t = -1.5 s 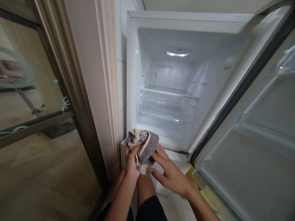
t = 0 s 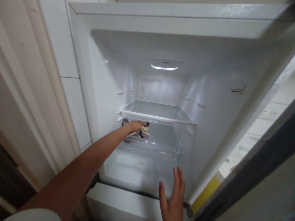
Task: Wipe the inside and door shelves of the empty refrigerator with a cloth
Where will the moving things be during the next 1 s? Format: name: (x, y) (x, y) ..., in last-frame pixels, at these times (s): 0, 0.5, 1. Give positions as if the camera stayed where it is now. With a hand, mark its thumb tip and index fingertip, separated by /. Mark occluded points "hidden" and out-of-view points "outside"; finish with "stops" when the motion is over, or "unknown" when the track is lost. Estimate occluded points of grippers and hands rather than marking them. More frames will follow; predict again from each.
beige and purple patterned cloth: (138, 130) (151, 131) (162, 132)
right hand: (163, 182)/(173, 169) (156, 156)/(166, 147) (156, 155)/(167, 146)

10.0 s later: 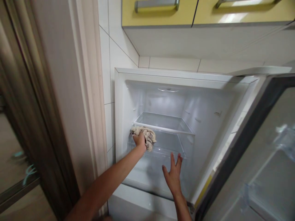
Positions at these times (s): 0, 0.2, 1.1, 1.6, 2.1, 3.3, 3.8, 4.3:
beige and purple patterned cloth: hidden (145, 142) (171, 138) (131, 108) (139, 97) (181, 100) hidden hidden
right hand: (165, 163)/(172, 153) (167, 163)/(173, 154) (166, 144)/(175, 137) (125, 116)/(132, 101) (134, 95)/(136, 95) (179, 101)/(182, 98) unknown

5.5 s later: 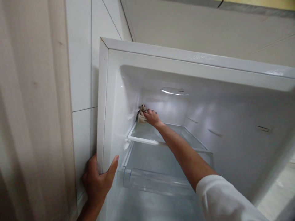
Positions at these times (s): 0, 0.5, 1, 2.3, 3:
beige and purple patterned cloth: (143, 114) (184, 123) (196, 139) hidden (141, 167)
right hand: (146, 115)/(144, 115) (182, 122)/(181, 122) (182, 138)/(187, 135) unknown

